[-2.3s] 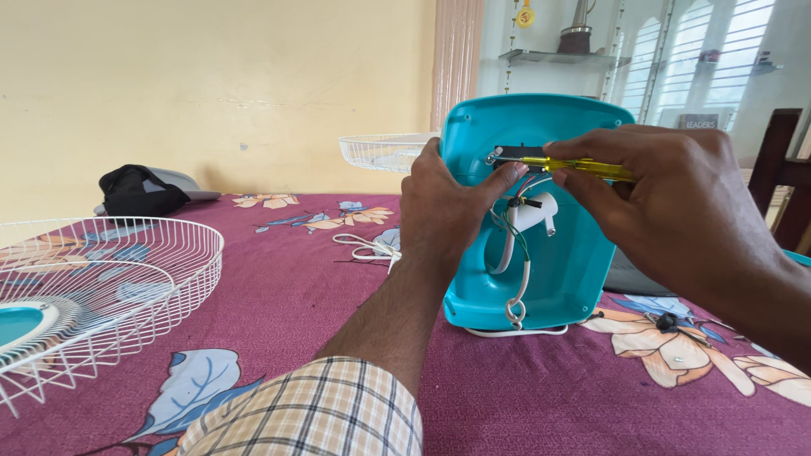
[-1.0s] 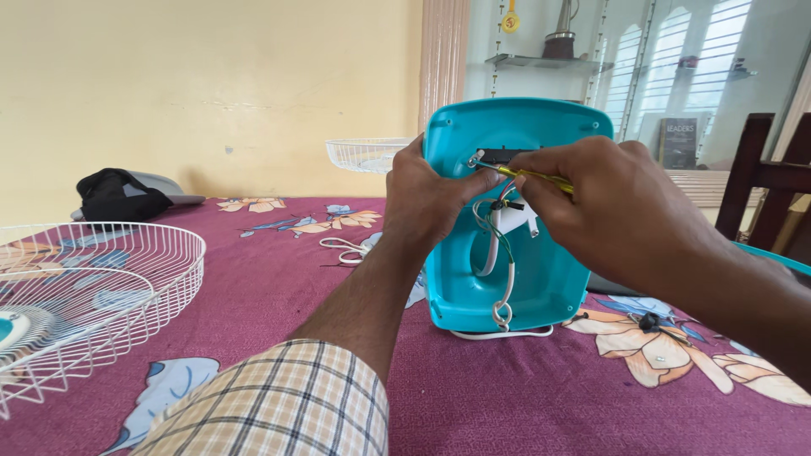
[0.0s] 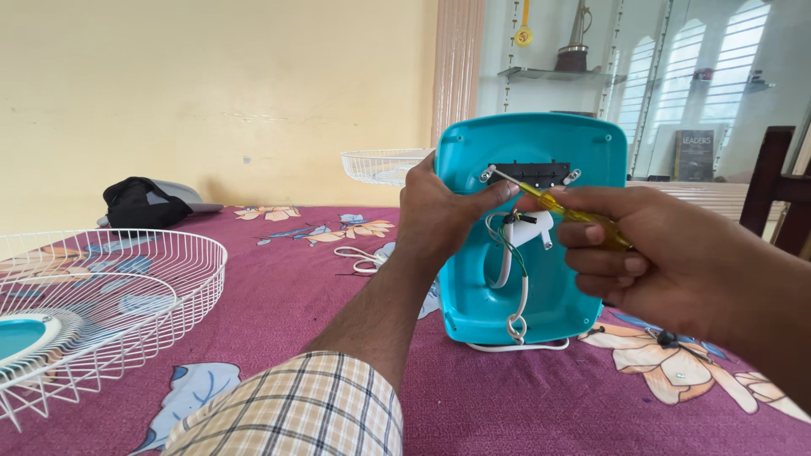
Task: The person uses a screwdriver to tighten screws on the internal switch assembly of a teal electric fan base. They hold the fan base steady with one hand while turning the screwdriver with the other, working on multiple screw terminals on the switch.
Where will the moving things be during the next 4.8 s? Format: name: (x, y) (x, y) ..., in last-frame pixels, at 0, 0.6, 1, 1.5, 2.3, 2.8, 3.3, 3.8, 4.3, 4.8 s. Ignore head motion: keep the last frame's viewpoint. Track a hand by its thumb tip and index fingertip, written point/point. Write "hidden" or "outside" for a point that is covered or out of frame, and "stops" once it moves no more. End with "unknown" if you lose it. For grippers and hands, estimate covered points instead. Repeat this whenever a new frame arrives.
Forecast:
yellow-handled screwdriver: (558, 208) (593, 167) (566, 187) (562, 186) (552, 185) (536, 196) (530, 197) (521, 198) (530, 203) (578, 184)
right hand: (566, 191)/(541, 213) (576, 179)/(567, 161) (557, 207)/(548, 175) (552, 202)/(544, 175) (545, 199)/(542, 179) (541, 213)/(530, 199) (527, 197)/(510, 188) (533, 196)/(509, 198) (553, 196)/(550, 206) (569, 193)/(560, 176)

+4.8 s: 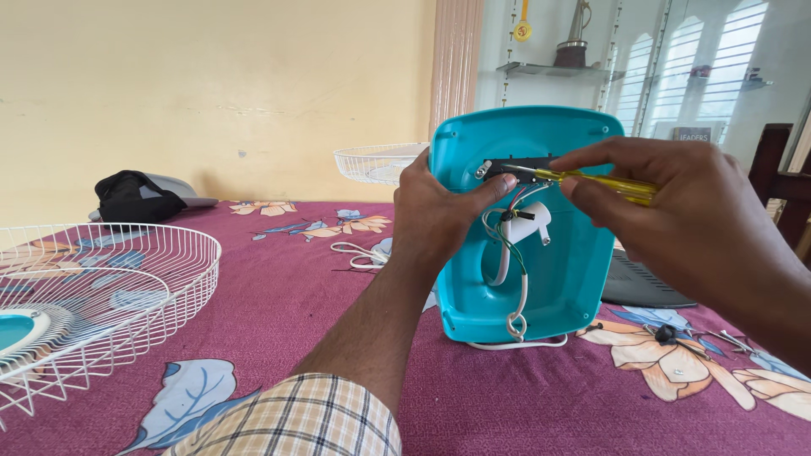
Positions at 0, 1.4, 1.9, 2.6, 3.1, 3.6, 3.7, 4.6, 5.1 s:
yellow-handled screwdriver: (580, 180) (548, 182) (530, 180) (542, 200) (574, 179) (561, 189) (559, 188) (528, 182) (531, 190)
right hand: (571, 189)/(562, 171) (539, 187)/(535, 184) (535, 177)/(522, 196) (573, 191)/(535, 207) (559, 195)/(556, 174) (543, 204)/(542, 180) (542, 204)/(541, 181) (545, 213)/(524, 181) (537, 193)/(521, 187)

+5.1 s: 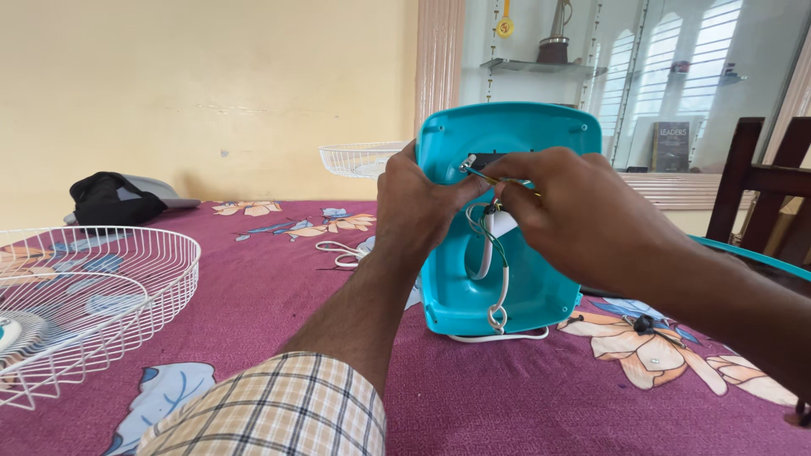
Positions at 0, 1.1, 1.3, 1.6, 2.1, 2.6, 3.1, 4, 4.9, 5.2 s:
yellow-handled screwdriver: (507, 185) (507, 191) (508, 193) (518, 192) (604, 190) (593, 189) (532, 188) (525, 187) (519, 186) (497, 187)
left hand: (491, 184)/(463, 156) (494, 181)/(459, 158) (492, 178)/(459, 157) (487, 180)/(456, 157) (482, 180)/(438, 156) (472, 142)/(409, 92) (449, 84)/(465, 121) (442, 101)/(456, 143) (448, 100)/(463, 142) (449, 100)/(464, 140)
right hand: (512, 188)/(497, 183) (529, 174)/(502, 189) (531, 178)/(500, 190) (538, 180)/(517, 197) (604, 194)/(601, 198) (583, 205)/(583, 167) (518, 202)/(517, 175) (512, 200)/(511, 180) (514, 200)/(504, 172) (507, 197)/(497, 179)

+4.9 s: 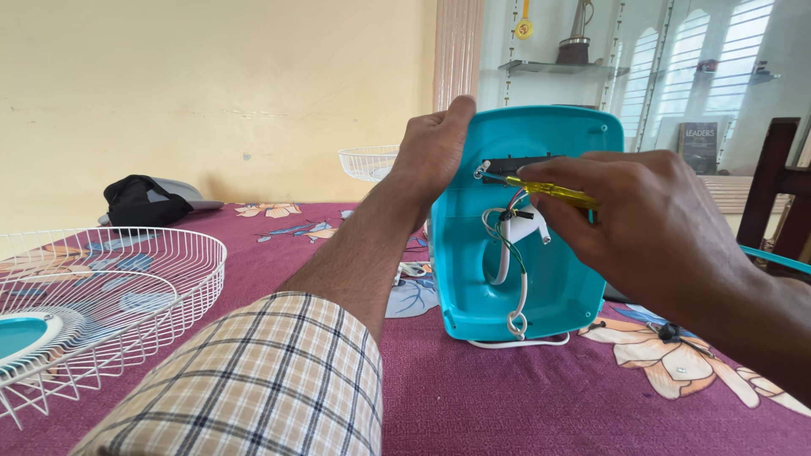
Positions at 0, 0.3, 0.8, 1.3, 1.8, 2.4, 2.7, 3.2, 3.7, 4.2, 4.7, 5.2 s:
yellow-handled screwdriver: (542, 189) (519, 189) (523, 194) (518, 199) (555, 211) (585, 175) (588, 187) (564, 170) (563, 188) (564, 183) (543, 183) (540, 178)
left hand: (470, 103)/(484, 145) (471, 103)/(485, 143) (470, 104)/(483, 140) (469, 102)/(479, 141) (460, 100)/(471, 141) (496, 162)/(480, 160) (508, 179)/(480, 163) stops
right hand: (537, 202)/(526, 174) (530, 200)/(519, 182) (520, 201)/(511, 187) (531, 191)/(520, 209) (568, 206)/(551, 221) (603, 180)/(584, 180) (587, 194)/(573, 179) (554, 179)/(535, 164) (552, 200)/(536, 173) (552, 199)/(546, 181) (533, 196)/(520, 175) (539, 191)/(525, 172)

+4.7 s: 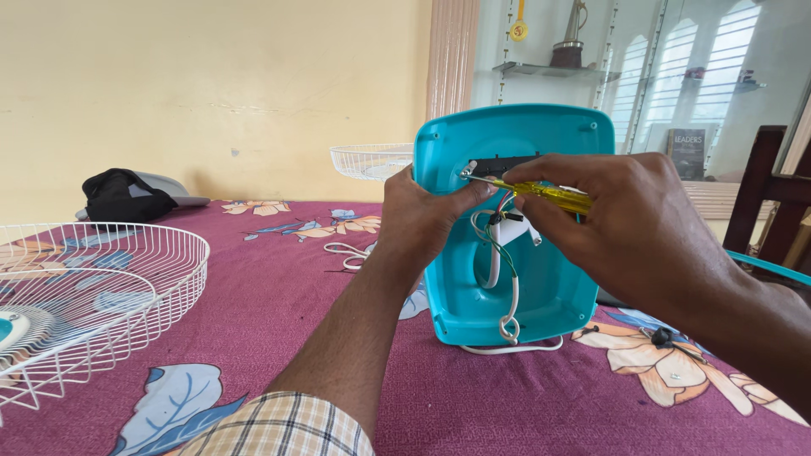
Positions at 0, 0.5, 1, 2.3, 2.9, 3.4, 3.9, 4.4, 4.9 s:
yellow-handled screwdriver: (536, 190) (533, 185) (530, 183) (512, 196) (510, 202) (511, 208) (587, 206) (562, 191) (547, 193)
right hand: (525, 203)/(513, 181) (531, 198)/(518, 178) (523, 202)/(509, 182) (509, 199)/(502, 204) (515, 186)/(521, 199) (533, 197)/(519, 206) (599, 188)/(568, 193) (553, 205)/(546, 185) (535, 212)/(523, 179)

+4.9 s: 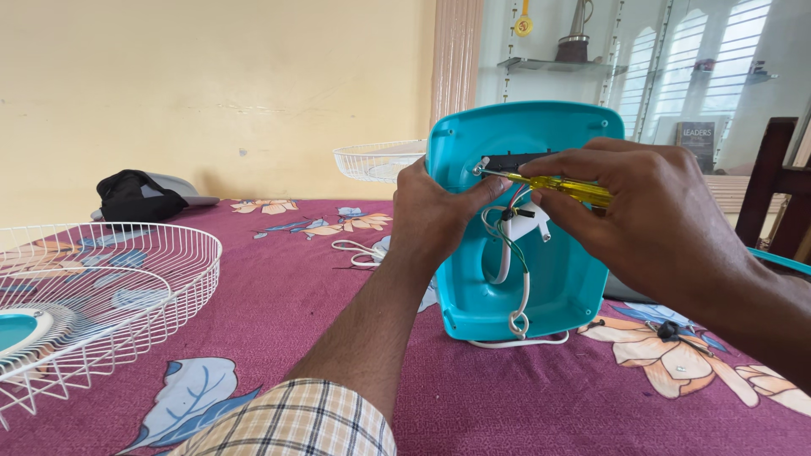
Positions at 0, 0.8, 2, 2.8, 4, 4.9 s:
yellow-handled screwdriver: (555, 184) (516, 178) (517, 175) (524, 183) (555, 210) (651, 211)
left hand: (504, 184)/(475, 169) (508, 183)/(486, 163) (515, 186)/(491, 166) (514, 187)/(488, 164) (503, 182)/(481, 168) (520, 148)/(449, 61)
right hand: (543, 203)/(531, 171) (536, 205)/(512, 174) (537, 199)/(505, 180) (522, 191)/(504, 179) (562, 199)/(535, 197) (655, 226)/(644, 214)

